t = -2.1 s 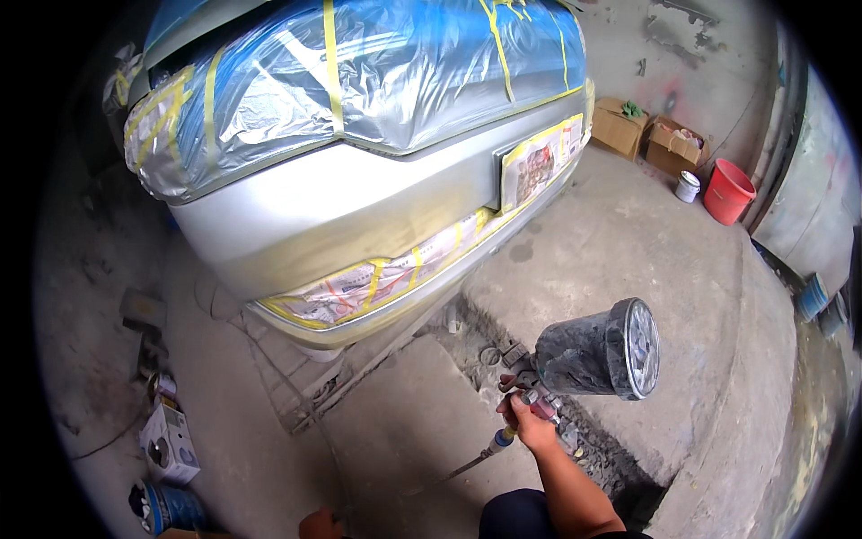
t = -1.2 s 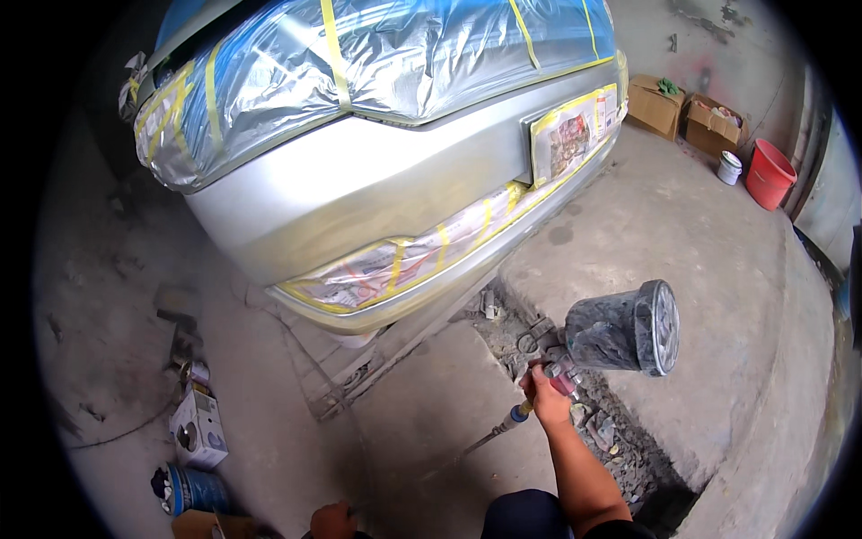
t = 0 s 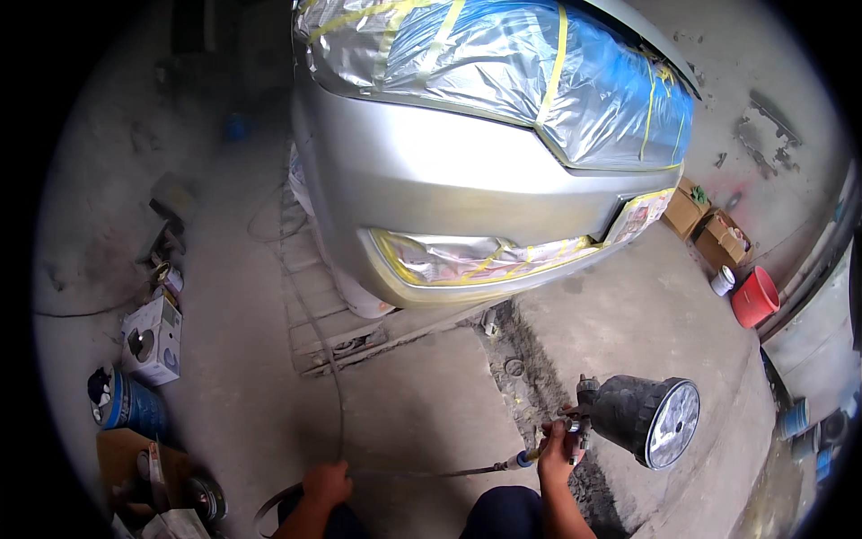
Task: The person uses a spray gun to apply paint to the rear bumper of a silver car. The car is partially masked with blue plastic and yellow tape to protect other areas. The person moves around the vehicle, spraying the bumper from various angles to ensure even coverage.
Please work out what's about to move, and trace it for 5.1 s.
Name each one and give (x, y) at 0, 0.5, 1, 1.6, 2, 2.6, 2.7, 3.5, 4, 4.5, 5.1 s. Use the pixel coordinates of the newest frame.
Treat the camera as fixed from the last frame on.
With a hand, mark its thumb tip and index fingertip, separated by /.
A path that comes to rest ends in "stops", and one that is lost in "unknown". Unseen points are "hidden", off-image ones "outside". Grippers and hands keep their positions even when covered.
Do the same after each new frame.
paint spray gun with grey cup: (609, 411) (553, 403) (684, 374) (685, 326) (695, 339) (680, 370) (682, 370) (538, 342) (485, 409) (470, 426) (493, 421)
grey air hose: (424, 474) (393, 462) (424, 466) (435, 467) (453, 458) (454, 464) (455, 464) (364, 487) (354, 483) (374, 523) (378, 511)
left hand: (348, 480)/(341, 472) (317, 466)/(311, 459) (344, 460)/(338, 448) (349, 461)/(342, 453) (360, 464)/(351, 457) (360, 470)/(352, 461) (358, 470)/(350, 461) (270, 461)/(263, 457) (276, 469)/(271, 462) (278, 481)/(272, 474) (292, 483)/(286, 479)
right hand: (557, 424)/(555, 417) (479, 432)/(482, 427) (616, 408)/(605, 409) (632, 369)/(621, 379) (645, 367)/(639, 375) (634, 389)/(626, 394) (636, 389)/(631, 391) (470, 399)/(458, 405) (421, 443)/(434, 426) (415, 459)/(428, 447) (438, 450)/(452, 443)

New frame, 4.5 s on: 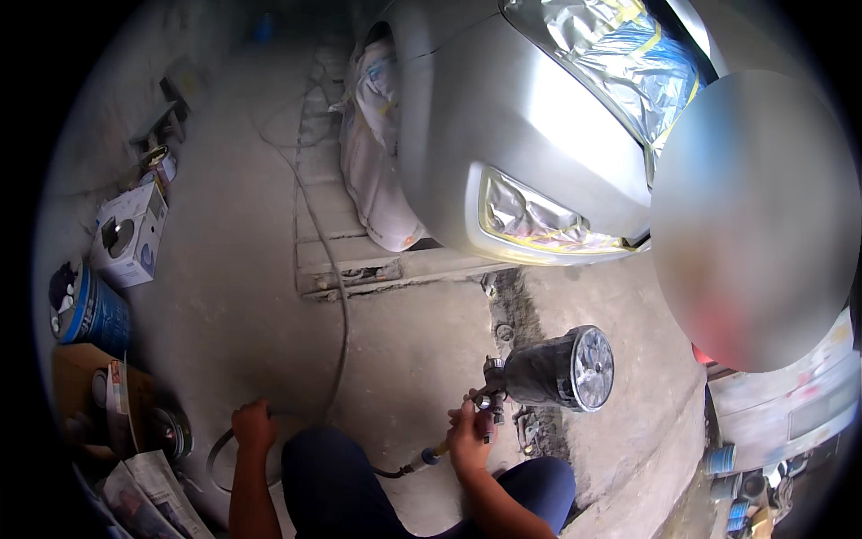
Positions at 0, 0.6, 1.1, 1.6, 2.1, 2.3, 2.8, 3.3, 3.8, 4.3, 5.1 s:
paint spray gun with grey cup: (523, 377) (540, 376) (513, 359) (528, 361) (571, 370) (581, 379) (561, 337) (576, 336) (606, 348) (579, 350) (626, 327)
grey air hose: (377, 472) (378, 458) (363, 444) (345, 433) (371, 409) (400, 400) (410, 416) (454, 409) (481, 420) (462, 435) (472, 443)
left hand: (270, 418)/(265, 410) (283, 420)/(276, 416) (288, 426)/(280, 418) (261, 413)/(255, 404) (301, 409)/(291, 400) (347, 393)/(337, 383) (379, 425)/(364, 419) (434, 420)/(420, 417) (450, 435)/(436, 429) (428, 431)/(413, 426) (429, 435)/(408, 427)
right hand: (465, 404)/(470, 394) (483, 398)/(490, 392) (471, 385)/(468, 387) (481, 378)/(470, 383) (542, 372)/(529, 376) (553, 380)/(541, 383) (538, 353)/(533, 360) (556, 348)/(548, 357) (582, 363)/(576, 370) (555, 380)/(556, 377) (601, 360)/(592, 368)

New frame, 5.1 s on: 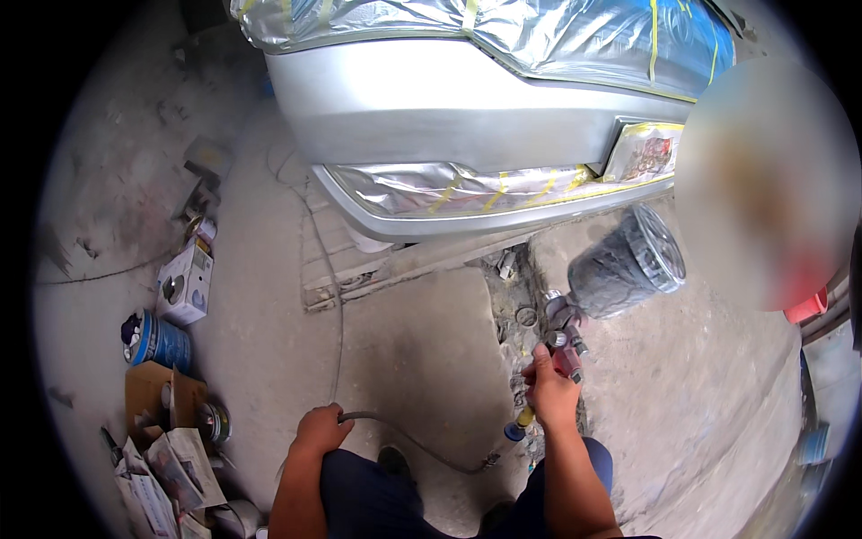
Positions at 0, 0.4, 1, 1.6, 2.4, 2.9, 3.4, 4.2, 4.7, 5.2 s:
paint spray gun with grey cup: (587, 294) (498, 227) (705, 306) (701, 262) (610, 260) (698, 270) (705, 230) (679, 269) (725, 265) (638, 313)
grey air hose: (411, 439) (395, 444) (443, 425) (461, 413) (376, 416) (386, 420) (400, 407) (490, 512) (581, 404) (537, 453)
left hand: (352, 423)/(340, 414) (341, 424)/(328, 417) (353, 415)/(342, 407) (361, 411)/(354, 401) (301, 388)/(292, 384) (296, 461)/(293, 460) (326, 461)/(318, 465) outside (573, 497)/(549, 496) (531, 524)/(507, 518)
right hand: (540, 347)/(538, 358) (457, 311)/(456, 329) (652, 335)/(646, 344) (663, 291)/(654, 301) (571, 294)/(564, 311) (650, 282)/(641, 292) (683, 242)/(673, 255) (686, 285)/(677, 286) (703, 276)/(696, 285) (624, 333)/(624, 328)

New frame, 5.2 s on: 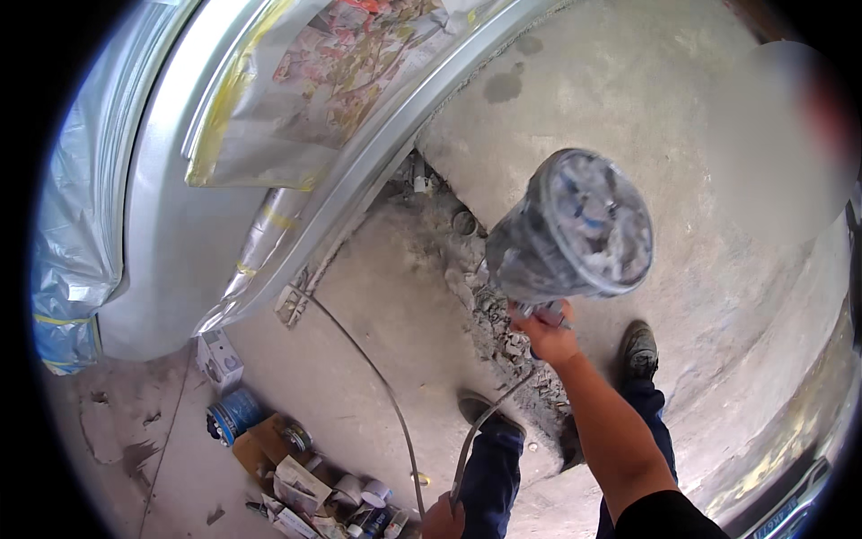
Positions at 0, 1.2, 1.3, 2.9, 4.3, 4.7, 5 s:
paint spray gun with grey cup: (541, 263) (631, 173) (640, 168) (772, 73) (701, 49) hidden hidden
grey air hose: (478, 423) (484, 365) (483, 362) (586, 321) (589, 471) (650, 273) (656, 295)
left hand: (463, 503)/(449, 494) (447, 450)/(437, 452) (446, 449)/(435, 452) (556, 445)/(534, 456) outside (651, 415)/(644, 429) (669, 428)/(656, 441)
right hand: (515, 313)/(518, 299) (593, 209)/(586, 211) (604, 200)/(595, 202) (758, 93)/(752, 107) (732, 80)/(712, 86) unknown

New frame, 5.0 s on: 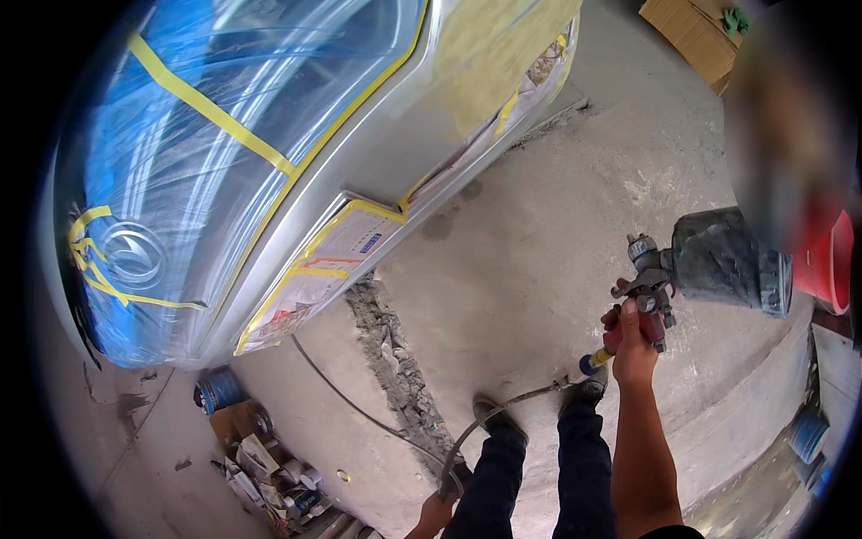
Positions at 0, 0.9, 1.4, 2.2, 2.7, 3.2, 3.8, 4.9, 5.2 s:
paint spray gun with grey cup: (684, 269) (676, 358) (331, 431) (466, 395) (806, 237) (658, 236) (634, 288) (662, 210) (616, 205)
grey air hose: (485, 416) (491, 466) (462, 497) (495, 489) (522, 458) (517, 464) (519, 433) (531, 318) (546, 310)
left hand: (453, 496)/(449, 500) (449, 525)/(449, 525) outside (440, 538)/outside (463, 531)/(458, 534) (473, 536)/outside (477, 506)/(472, 509) (489, 372)/(484, 367) (510, 364)/(505, 362)
right hand: (630, 301)/(625, 288) (562, 425)/(570, 392) (359, 509)/(337, 498) (433, 512)/(430, 491) (760, 323)/(734, 300) (619, 318)/(613, 329) (590, 344)/(591, 327) (621, 244)/(619, 236) (601, 254)/(600, 247)

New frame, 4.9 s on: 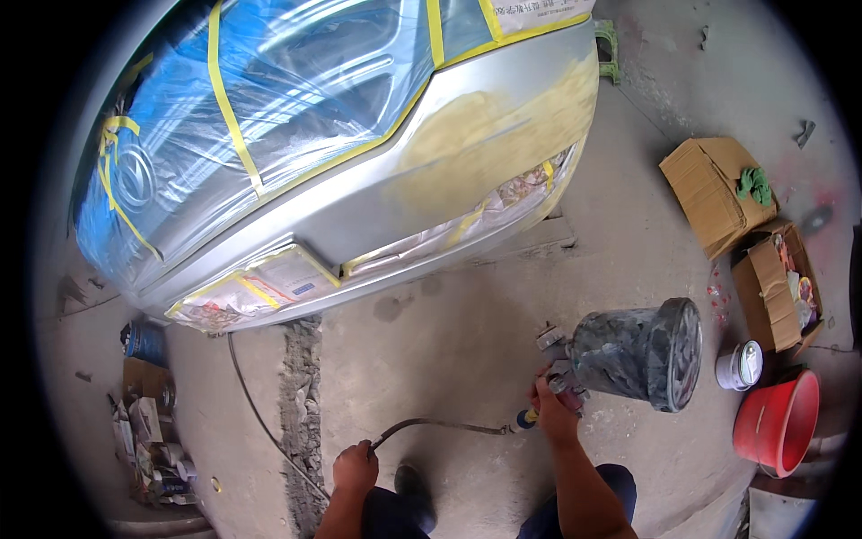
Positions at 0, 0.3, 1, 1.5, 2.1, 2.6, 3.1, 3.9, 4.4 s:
paint spray gun with grey cup: (593, 358) (549, 344) (609, 318) (709, 268) (683, 295) (671, 303) (736, 281) (752, 239) (742, 285)
grey air hose: (431, 422) (448, 419) (506, 418) (501, 380) (510, 386) (503, 395) (503, 392) (504, 396) (514, 439)
left hand: (371, 452)/(369, 445) (393, 453)/(389, 449) (455, 441)/(447, 441) (452, 426)/(444, 421) (453, 414)/(446, 410) (446, 419)/(440, 413) (443, 415)/(436, 406) (441, 412)/(435, 402) (426, 484)/(420, 488)
right hand: (537, 381)/(539, 372) (517, 385)/(518, 379) (577, 361)/(573, 351) (667, 283)/(654, 285) (629, 333)/(628, 327) (623, 342)/(619, 339) (678, 327)/(667, 322) (697, 315)/(685, 301) (666, 371)/(655, 344)

